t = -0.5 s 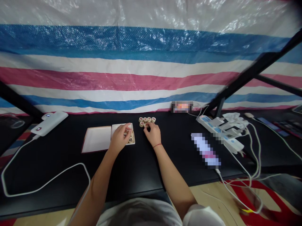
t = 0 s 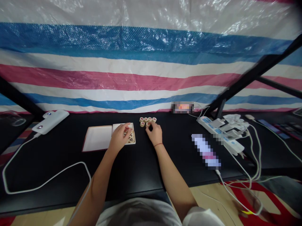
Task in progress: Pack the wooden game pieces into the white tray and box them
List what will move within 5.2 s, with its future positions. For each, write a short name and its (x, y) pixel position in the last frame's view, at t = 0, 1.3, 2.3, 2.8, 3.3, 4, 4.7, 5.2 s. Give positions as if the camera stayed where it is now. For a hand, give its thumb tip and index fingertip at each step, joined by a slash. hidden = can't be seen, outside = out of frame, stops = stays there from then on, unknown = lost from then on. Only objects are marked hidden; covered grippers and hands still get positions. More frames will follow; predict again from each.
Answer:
round wooden game piece: hidden hidden (125, 127) (135, 127) (154, 127) hidden hidden hidden
round wooden game piece: hidden hidden hidden (130, 127) (123, 125) (149, 124) stops
left hand: (129, 129)/(131, 124) (125, 128)/(124, 132) (125, 128)/(126, 125) (130, 126)/(129, 123) (126, 125)/(124, 121) (131, 128)/(130, 126) (127, 126)/(128, 128) (124, 126)/(126, 126)
right hand: (148, 127)/(148, 125) (135, 129)/(133, 128) (134, 129)/(134, 127) (136, 129)/(136, 125) (155, 127)/(154, 127) (147, 126)/(147, 123) (151, 127)/(152, 125) (150, 125)/(151, 123)

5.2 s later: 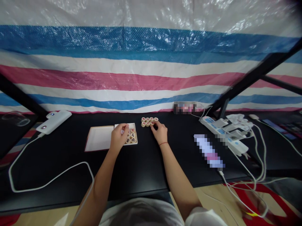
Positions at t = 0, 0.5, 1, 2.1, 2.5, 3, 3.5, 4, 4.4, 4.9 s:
round wooden game piece: hidden hidden hidden (127, 124) (138, 131) (159, 127) (157, 126) stops
left hand: (126, 126)/(128, 126) (131, 130)/(129, 133) (133, 129)/(133, 129) (129, 128)/(127, 122) (137, 134)/(139, 129) (114, 128)/(115, 126) (114, 130)/(115, 126) (114, 130)/(115, 126) (114, 131)/(116, 126) (117, 129)/(119, 128)
right hand: (152, 125)/(153, 123) (135, 131)/(132, 129) (136, 133)/(134, 128) (157, 126)/(156, 124) (137, 133)/(136, 129) (159, 128)/(159, 124) (158, 128)/(158, 125) (157, 127)/(158, 125) (156, 126)/(157, 124) (149, 127)/(146, 125)

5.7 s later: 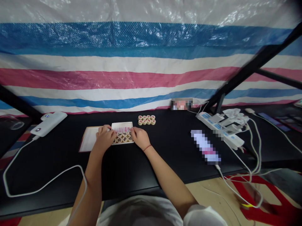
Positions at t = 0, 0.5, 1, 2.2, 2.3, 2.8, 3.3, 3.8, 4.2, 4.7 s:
round wooden game piece: hidden hidden hidden (119, 125) (121, 124) (132, 132) (143, 127) (141, 127) stops
left hand: (115, 132)/(115, 135) (118, 134)/(118, 137) (118, 136)/(118, 134) (123, 127)/(119, 121) (124, 127)/(120, 121) (131, 135)/(132, 131) (136, 142)/(132, 131) (133, 142)/(132, 132) stops
right hand: (132, 129)/(132, 134) (134, 128)/(134, 133) (134, 129)/(132, 131) (140, 129)/(141, 129) (141, 129)/(142, 129) (130, 135)/(130, 130) (143, 129)/(143, 125) (141, 129)/(141, 126) (140, 128)/(142, 127) (139, 127)/(140, 125)

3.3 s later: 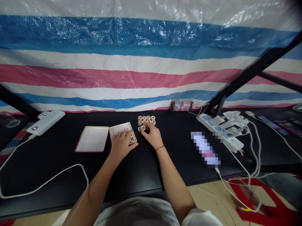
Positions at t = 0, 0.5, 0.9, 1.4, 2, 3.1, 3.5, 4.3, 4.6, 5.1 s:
round wooden game piece: hidden hidden hidden hidden hidden (129, 132) (144, 126) (147, 128) (148, 129) hidden
round wooden game piece: hidden hidden hidden hidden hidden hidden (121, 125) (132, 132) (138, 132) (147, 128)
left hand: (136, 143)/(132, 132) (133, 143)/(131, 132) (132, 143)/(131, 132) (132, 143)/(132, 131) (115, 131)/(115, 134) (129, 132)/(127, 129) (123, 126)/(119, 122) (132, 135)/(131, 129) (134, 136)/(135, 132) (128, 131)/(128, 130)
right hand: (143, 129)/(143, 125) (141, 129)/(141, 127) (140, 129)/(142, 127) (139, 128)/(140, 125) (131, 132)/(129, 134) (127, 136)/(127, 130) (143, 129)/(142, 121) (142, 131)/(142, 129) (137, 135)/(137, 130) (148, 131)/(148, 129)

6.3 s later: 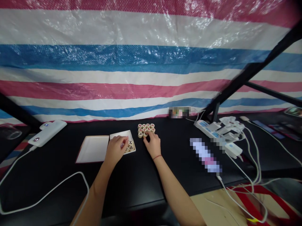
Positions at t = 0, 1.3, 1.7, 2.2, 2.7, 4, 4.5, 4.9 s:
round wooden game piece: hidden (132, 142) (142, 136) (154, 137) (154, 138) hidden hidden hidden
round wooden game piece: hidden hidden (128, 137) (129, 139) (135, 142) (151, 135) stops
left hand: (127, 140)/(128, 140) (131, 140)/(132, 137) (129, 139)/(130, 136) (131, 140)/(131, 137) (135, 142)/(133, 139) (130, 141)/(133, 140) (126, 140)/(129, 138) (126, 139)/(126, 141)
right hand: (145, 137)/(145, 134) (132, 146)/(131, 138) (142, 139)/(141, 134) (152, 137)/(152, 135) (137, 146)/(133, 141) (151, 138)/(152, 136) (151, 138)/(151, 135) (149, 137)/(146, 135)

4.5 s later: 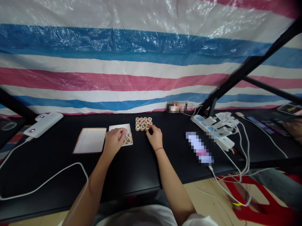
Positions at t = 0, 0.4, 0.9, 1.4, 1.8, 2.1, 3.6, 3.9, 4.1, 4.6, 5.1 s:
round wooden game piece: hidden hidden hidden (129, 134) (131, 132) (141, 127) hidden hidden hidden hidden hidden
round wooden game piece: hidden hidden hidden hidden hidden (125, 129) (151, 125) (153, 128) stops
left hand: (123, 132)/(126, 130) (123, 131)/(123, 133) (128, 135)/(127, 136) (128, 135)/(128, 134) (130, 132)/(129, 131) (127, 130)/(126, 127) (134, 137)/(136, 129) (132, 136)/(135, 131) (132, 137)/(135, 132) (115, 131)/(116, 131) (115, 139)/(114, 142)
right hand: (148, 131)/(148, 128) (146, 129)/(143, 128) (132, 136)/(130, 135) (133, 138)/(131, 134) (131, 137)/(131, 131) (140, 131)/(142, 127) (150, 128)/(152, 123) (153, 130)/(153, 127) (152, 130)/(152, 127) (134, 132)/(132, 130) (127, 136)/(128, 140)

